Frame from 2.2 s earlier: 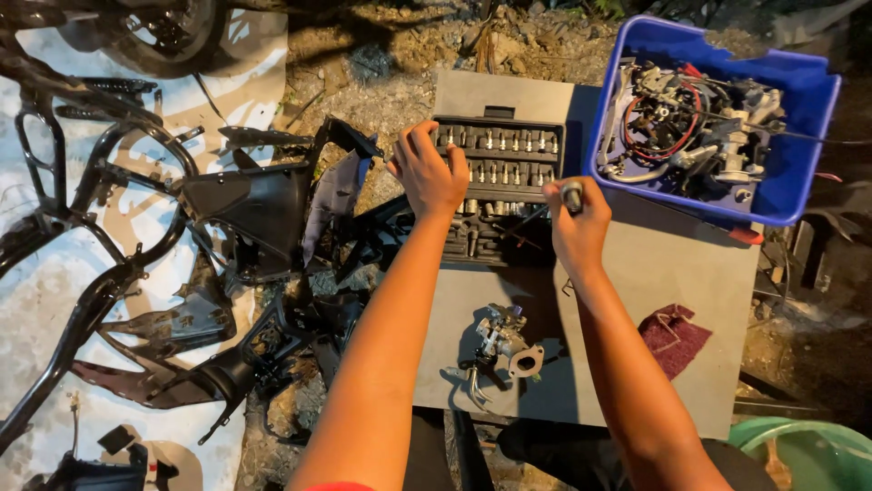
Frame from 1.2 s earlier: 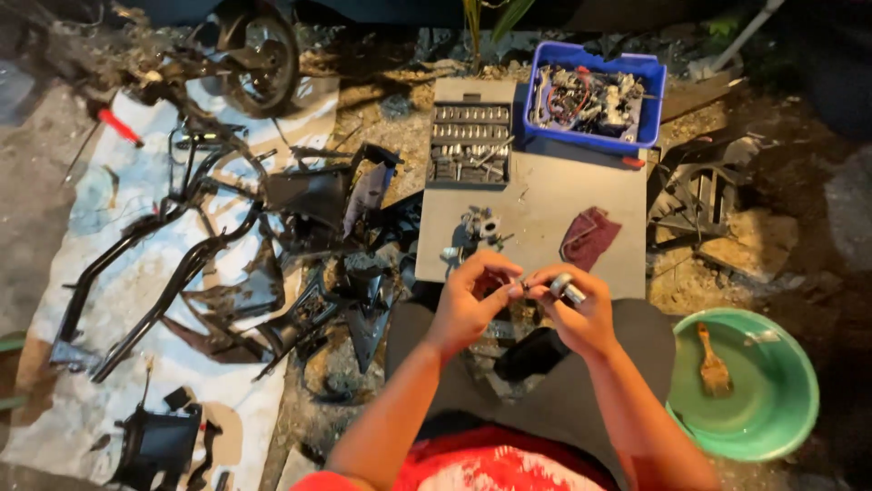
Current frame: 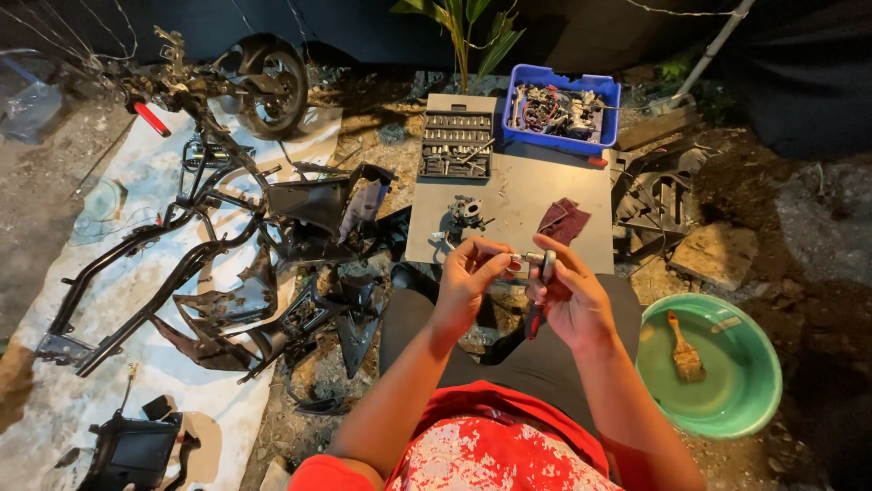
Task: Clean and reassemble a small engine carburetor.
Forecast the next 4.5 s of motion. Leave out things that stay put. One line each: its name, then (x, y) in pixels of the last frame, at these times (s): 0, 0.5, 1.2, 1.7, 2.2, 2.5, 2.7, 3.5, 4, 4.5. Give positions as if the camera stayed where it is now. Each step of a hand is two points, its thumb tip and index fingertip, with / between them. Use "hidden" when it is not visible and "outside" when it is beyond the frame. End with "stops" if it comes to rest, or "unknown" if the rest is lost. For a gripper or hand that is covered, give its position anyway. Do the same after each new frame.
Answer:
ratchet wrench with red and black handle: (541, 292) (545, 295) (541, 299) (513, 275) (486, 246) (474, 236) (473, 225) (480, 216) (508, 203) (505, 214)
plain chrome socket: (534, 258) (541, 263) (530, 274) hidden hidden hidden hidden (454, 143) (433, 138) (439, 144)
left hand: (502, 259)/(503, 252) (506, 260)/(504, 255) (528, 275)/(526, 266) (502, 240)/(500, 246) (472, 203)/(471, 211) (465, 197)/(458, 203) (464, 187)/(459, 201) (469, 184)/(464, 188) (450, 169)/(441, 175) (444, 201)/(453, 192)
right hand: (563, 264)/(542, 239) (570, 266)/(548, 253) (553, 269)/(540, 263) (523, 238)/(514, 243) (492, 220)/(485, 219) (480, 212)/(474, 213) (479, 200)/(474, 203) (487, 197)/(480, 196) (521, 183)/(511, 182) (514, 192)/(502, 187)

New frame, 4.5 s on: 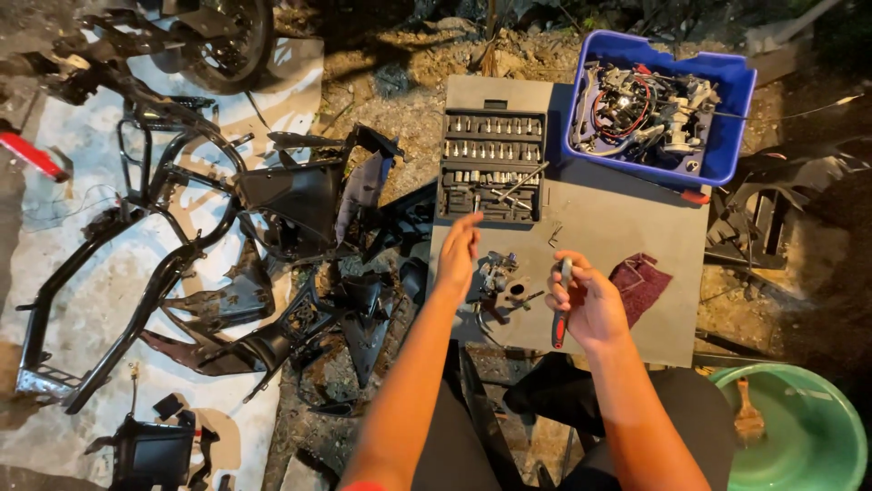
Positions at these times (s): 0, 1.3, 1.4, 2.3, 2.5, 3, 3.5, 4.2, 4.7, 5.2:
ratchet wrench with red and black handle: (563, 301) outside outside outside outside (556, 410) (568, 387) (575, 339) (574, 345) (596, 349)
small metal carburetor: (499, 284) (499, 284) (499, 284) (499, 284) (499, 284) (499, 284) (499, 284) (499, 284) (527, 281) (517, 313)
small chrome bit socket: hidden outside outside (608, 480) (588, 454) (528, 366) (560, 353) (571, 305) (567, 313) (589, 316)
left hand: (469, 233)/(480, 217) outside outside outside (571, 465)/(578, 459) (525, 355)/(520, 352) outside (491, 303)/(475, 278) (522, 293)/(514, 242) (509, 322)/(498, 289)
right hand: (578, 269)/(559, 255) outside outside (648, 480)/(619, 455) (624, 464)/(597, 441) (549, 380)/(536, 369) (589, 350)/(560, 344) (593, 304)/(572, 295) (590, 312)/(569, 304) (614, 315)/(591, 307)

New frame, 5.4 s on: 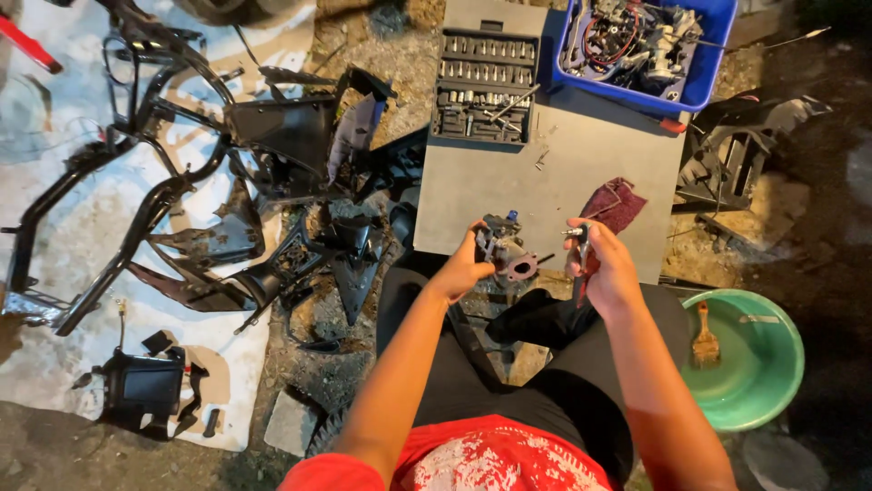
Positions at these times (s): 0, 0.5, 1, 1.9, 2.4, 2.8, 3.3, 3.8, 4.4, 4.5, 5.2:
ratchet wrench with red and black handle: (582, 266) (602, 293) (625, 334) (625, 321) (624, 327) (630, 309) (632, 361) (635, 360) (607, 347) (606, 354) (626, 324)
small metal carburetor: (504, 250) (520, 335) (572, 466) outside outside (571, 490) outside outside outside outside outside
small chrome bit socket: (571, 232) (574, 270) (598, 306) (594, 301) (588, 326) (591, 312) hidden hidden hidden hidden (578, 322)
left hand: (495, 269)/(489, 222) (533, 304)/(522, 248) (564, 346)/(556, 286) (570, 353)/(564, 292) (573, 357)/(567, 295) (577, 351)/(567, 289) (580, 344)/(561, 292) (585, 353)/(557, 303) (565, 344)/(560, 314) (562, 341)/(558, 318) (553, 327)/(561, 296)
right hand: (596, 228)/(573, 224) (596, 264)/(579, 254) (616, 305)/(598, 288) (617, 303)/(600, 284) (601, 343)/(591, 309) (605, 331)/(603, 283) (604, 318)/(594, 310) (603, 363)/(602, 323) (590, 363)/(570, 311) (583, 372)/(566, 319) (606, 333)/(583, 288)

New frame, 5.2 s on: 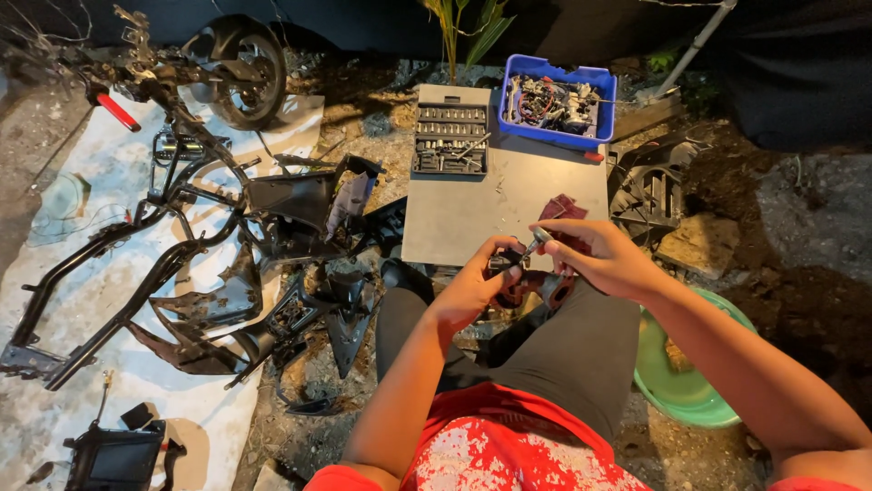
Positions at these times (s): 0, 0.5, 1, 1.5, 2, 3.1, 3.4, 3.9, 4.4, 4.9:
ratchet wrench with red and black handle: (561, 241) (555, 243) (551, 239) (553, 229) (551, 230) (568, 248) (573, 264) (544, 235) stops
left hand: (516, 268)/(520, 250) (508, 264)/(512, 253) (519, 277)/(515, 254) (504, 239)/(520, 243) (513, 240)/(520, 244) (519, 247)/(521, 246) (524, 250)/(521, 247) stops
right hand: (547, 245)/(530, 227) (542, 251)/(527, 229) (538, 249)/(524, 223) (541, 239)/(525, 215) (536, 240)/(521, 215) (536, 245)/(531, 223) (530, 249)/(536, 238) (533, 250)/(524, 234) (556, 242)/(521, 234) (535, 253)/(526, 235)

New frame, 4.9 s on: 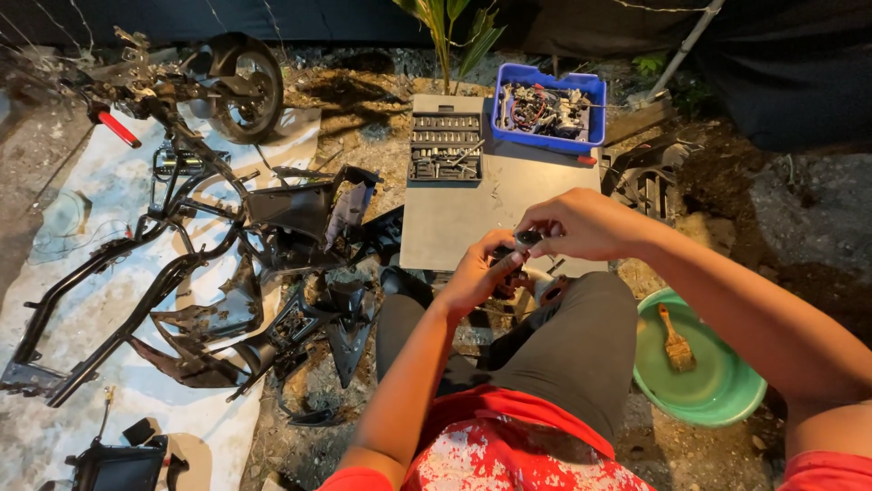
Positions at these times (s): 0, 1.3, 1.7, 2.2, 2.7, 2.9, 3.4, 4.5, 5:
ratchet wrench with red and black handle: (538, 235) (538, 234) (569, 266) (565, 263) (539, 233) (558, 278) (545, 239) stops
right hand: (531, 256)/(522, 237) (537, 252)/(519, 241) (519, 257)/(538, 242) (523, 247)/(549, 233) (538, 254)/(524, 239) (516, 258)/(550, 245) (521, 261)/(535, 234) (536, 259)/(525, 244) (532, 260)/(531, 237)

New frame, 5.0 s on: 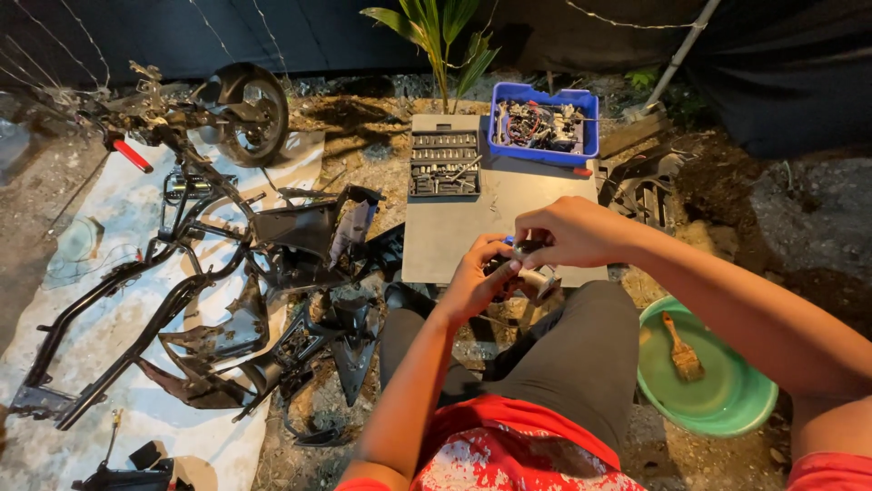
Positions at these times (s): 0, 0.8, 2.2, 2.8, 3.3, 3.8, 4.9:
ratchet wrench with red and black handle: (534, 247) (537, 247) (545, 241) (545, 249) (547, 259) (568, 291) (572, 285)
left hand: (519, 263)/(517, 259) (528, 270)/(529, 262) (531, 293)/(513, 246) (529, 289)/(517, 250) (532, 282)/(517, 263) stops
right hand: (526, 265)/(525, 244) (538, 270)/(525, 255) (525, 259)/(516, 238) (538, 273)/(526, 251) (537, 284)/(524, 253) (529, 267)/(524, 255) (540, 272)/(537, 252)

